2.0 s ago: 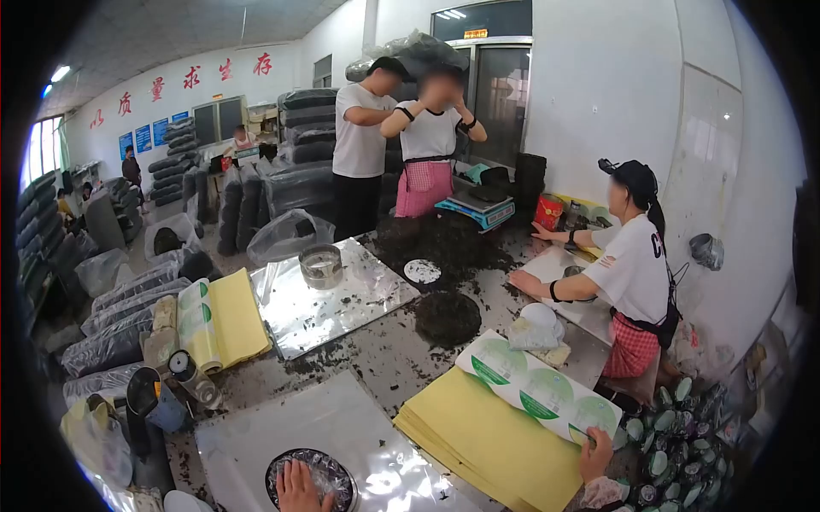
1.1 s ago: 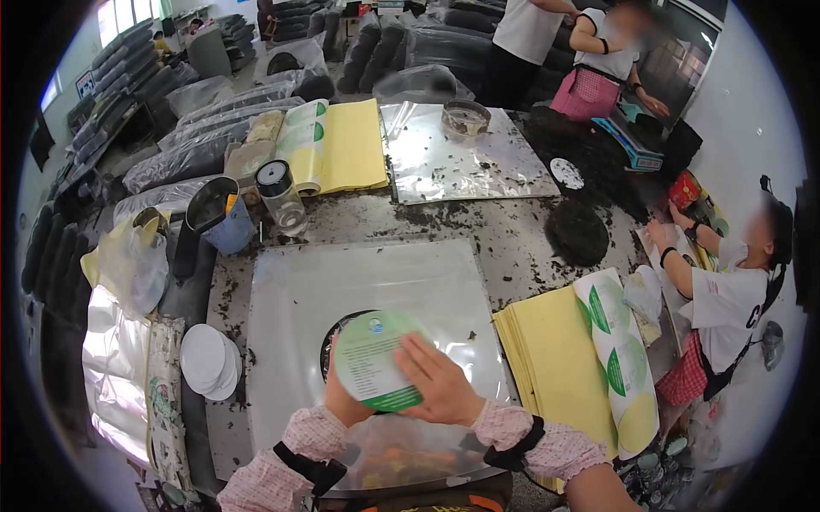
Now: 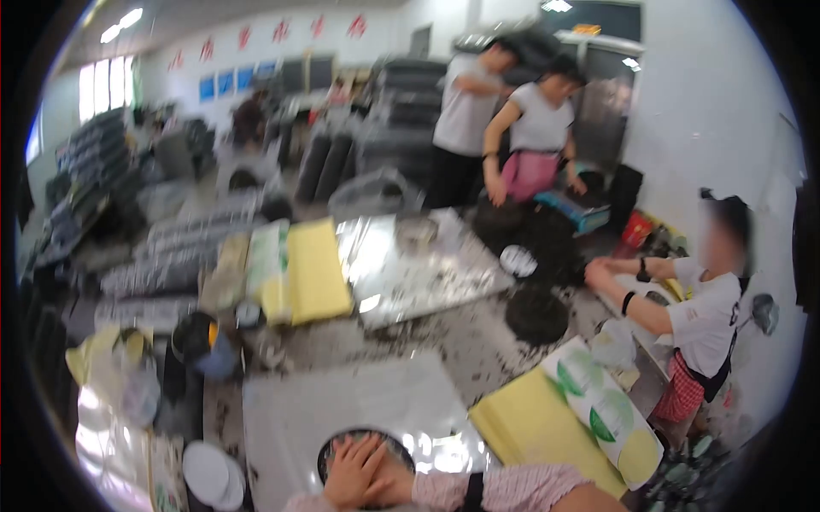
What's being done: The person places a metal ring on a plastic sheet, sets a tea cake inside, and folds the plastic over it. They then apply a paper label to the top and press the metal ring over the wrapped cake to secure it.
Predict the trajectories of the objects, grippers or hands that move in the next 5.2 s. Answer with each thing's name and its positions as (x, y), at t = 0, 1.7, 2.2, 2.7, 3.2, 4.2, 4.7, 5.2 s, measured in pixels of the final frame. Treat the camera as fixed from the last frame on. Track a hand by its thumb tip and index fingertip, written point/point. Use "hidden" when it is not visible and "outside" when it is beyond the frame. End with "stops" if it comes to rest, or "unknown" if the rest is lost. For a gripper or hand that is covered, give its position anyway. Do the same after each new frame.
metal ring mold: (366, 466) outside outside outside (361, 470) stops
clear plastic sheet: hidden (355, 462) (358, 469) (358, 471) (375, 466) (369, 456) stops
dark round tea cake: (537, 314) (537, 314) (537, 314) (537, 314) (537, 314) (537, 314) (511, 319) (487, 324)
left hand: (387, 480)/(379, 449) outside outside outside outside/(229, 507) (220, 493)/(218, 486) unknown
right hand: (356, 496)/(344, 458) outside outside outside outside (250, 510)/(252, 509) unknown

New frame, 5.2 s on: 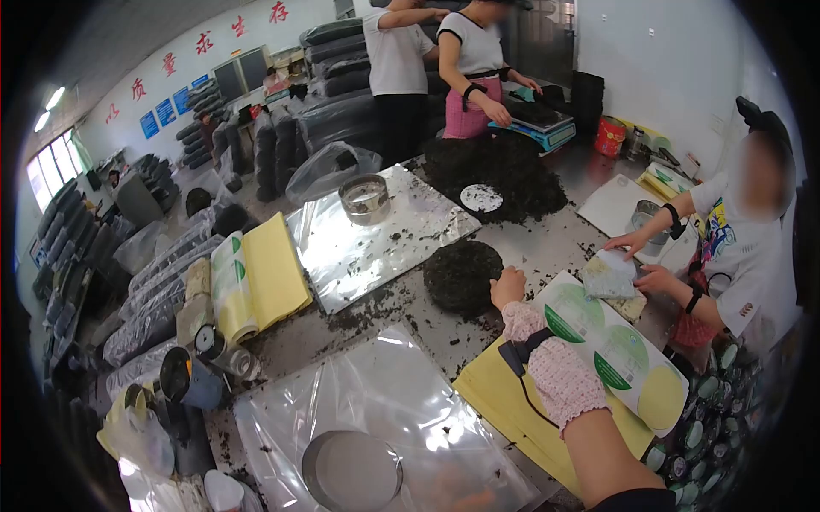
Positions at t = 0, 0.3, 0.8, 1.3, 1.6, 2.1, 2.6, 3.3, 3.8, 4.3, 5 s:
dark round tea cake: (464, 275) (447, 300) (352, 457) (366, 465) (363, 464) (356, 470) (338, 450) hidden hidden hidden hidden
dark round tea cake: hidden hidden (443, 301) (443, 301) (443, 301) (443, 301) (400, 292) (344, 476) (351, 463) (347, 471) (346, 472)
left hand: outside/(234, 509) outside/(235, 511) (339, 507)/(300, 479) (362, 499)/(320, 448) (364, 499)/(326, 453) (378, 489)/(357, 451) (355, 487)/(337, 460) (316, 483)/(298, 461) (366, 478)/(368, 455) (325, 489)/(321, 468) outside/(619, 481)
right hand: (497, 280)/(509, 273) (476, 304)/(485, 298) (388, 454)/(394, 435) (372, 470)/(343, 436) (375, 477)/(344, 441) (416, 372)/(411, 346) (410, 346)/(395, 315) outside/(310, 473) (344, 488)/(324, 462) (348, 463)/(343, 452) (442, 153)/(444, 154)

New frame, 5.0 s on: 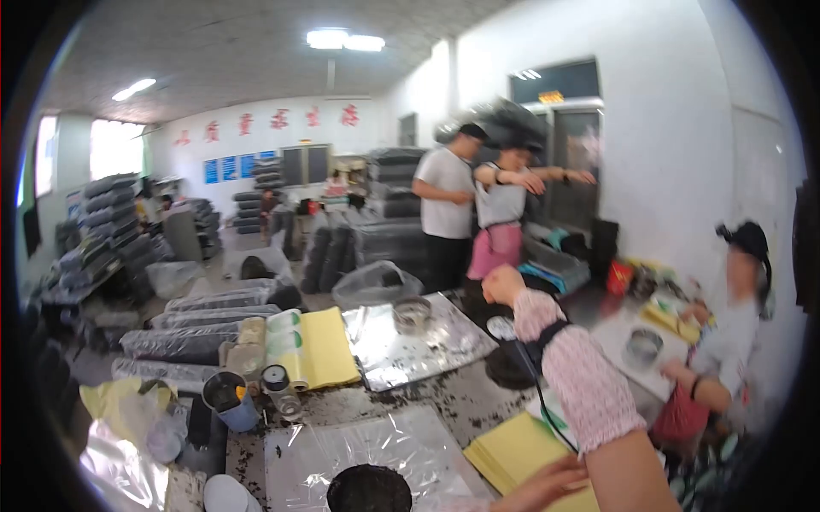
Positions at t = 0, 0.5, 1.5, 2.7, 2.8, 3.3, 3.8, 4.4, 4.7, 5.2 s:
round green label: (601, 441) (601, 441) (601, 441) (601, 441) (601, 441) (601, 441) (601, 441) (601, 441) (602, 437) (665, 424)
clear plastic sheet: (369, 467) (369, 467) (369, 467) (376, 496) (381, 497) (368, 480) (367, 484) (371, 494) stops
left hand: (575, 480)/(584, 469) (562, 487)/(573, 481) (383, 473)/(385, 463) outside/(344, 504) outside/(364, 496) (385, 489)/(372, 470) (386, 501)/(362, 469) (392, 508)/(378, 484) (392, 509)/(377, 481) (400, 508)/(378, 479)
right hand: (486, 289)/(487, 290) (459, 302)/(460, 303) (449, 415)/(442, 407) outside/(426, 483) outside/(417, 478) (375, 499)/(362, 482) (372, 498)/(366, 487) (379, 483)/(381, 480) (572, 451)/(572, 439) (629, 439)/(638, 432)

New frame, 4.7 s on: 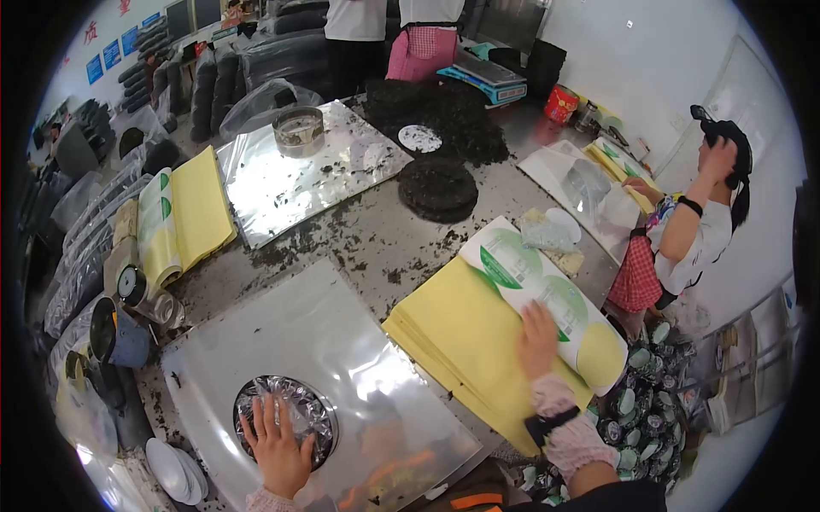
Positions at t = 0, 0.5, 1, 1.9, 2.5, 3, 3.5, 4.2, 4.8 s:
metal ring mold: (286, 424) (286, 424) (286, 424) (286, 424) (315, 442) (296, 450) (305, 451) (316, 453) (315, 467)
round green label: (560, 307) (633, 309) (268, 434) (271, 425) (237, 462) hidden hidden hidden hidden
clear plastic sheet: (286, 420) (281, 424) (272, 424) (276, 425) (243, 462) hidden hidden hidden hidden
dark round tea cake: (286, 421) (282, 425) (273, 426) (276, 425) (243, 462) hidden hidden hidden hidden
clear plastic sheet: hidden hidden hidden hidden hidden (233, 446) (233, 446) (263, 458) (267, 456)
left hand: (311, 441)/(279, 406) (319, 443)/(277, 405) (315, 448)/(300, 417) (295, 429)/(281, 396) (315, 477)/(306, 465) outside/(264, 511) unknown
right hand: (527, 327)/(527, 310) (595, 320)/(605, 312) (318, 465)/(290, 414) (278, 453)/(251, 419) (294, 444)/(272, 416) (342, 498)/(311, 467) unknown

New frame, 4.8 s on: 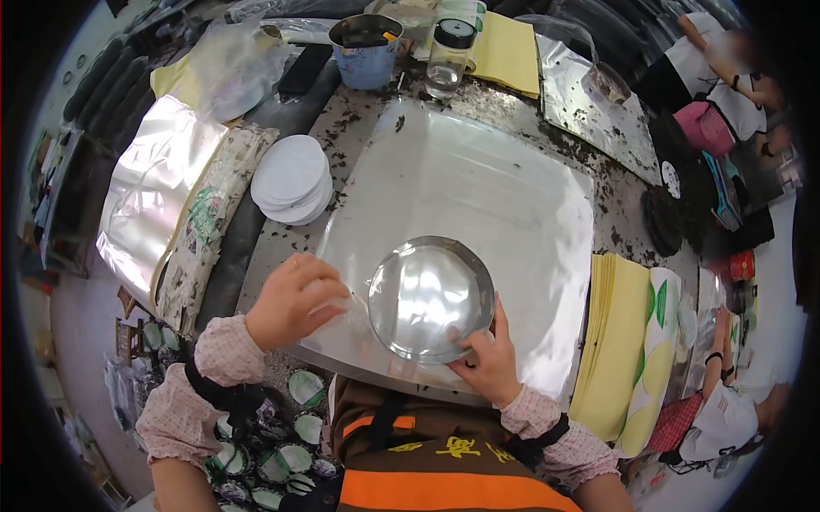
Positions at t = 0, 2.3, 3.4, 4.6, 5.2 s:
metal ring mold: (430, 300) (488, 240) stops
dark round tea cake: (662, 219) (628, 203) (499, 232) (504, 227) (494, 232)
left hand: (341, 327)/(337, 317) (285, 183)/(281, 178) (470, 281)/(487, 189) (488, 288)/(504, 228) (475, 275)/(498, 222)
right hand: (448, 358)/(464, 342) (649, 229)/(646, 229) (500, 274)/(520, 197) (571, 181)/(582, 176) (617, 218)/(627, 193)

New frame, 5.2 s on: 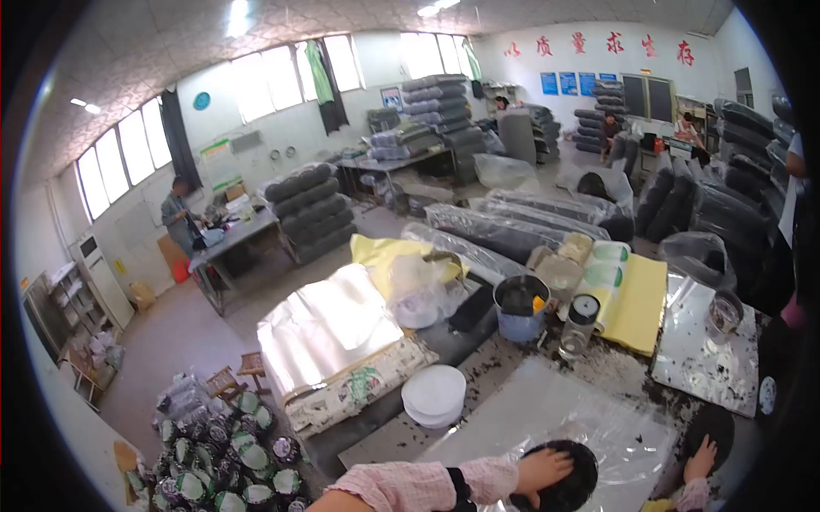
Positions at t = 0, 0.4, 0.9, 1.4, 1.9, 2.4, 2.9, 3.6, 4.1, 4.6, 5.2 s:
clear plastic sheet: (551, 448) (551, 448) (551, 448) (551, 448) (551, 448) (534, 486) (539, 461) (530, 486) (553, 478) stops
dark round tea cake: (707, 439) (631, 438) (559, 479) (549, 482) (556, 480) (553, 482) (568, 480) (569, 481) (568, 479) (562, 481) (556, 483)
left hand: (532, 502)/(568, 468) (547, 438)/(558, 424) (537, 460)/(554, 446) (535, 500)/(582, 476) (489, 462)/(492, 451) (513, 505)/(528, 474) (558, 480)/(571, 452) (557, 483)/(584, 460) outside/(584, 476) unknown
right hand: (694, 459)/(711, 432) (615, 488)/(629, 456) (519, 496)/(547, 456) (518, 501)/(531, 477) outside/(629, 507) outside/(587, 500) (557, 489)/(568, 475) (553, 499)/(562, 481) (563, 491)/(567, 487) unknown

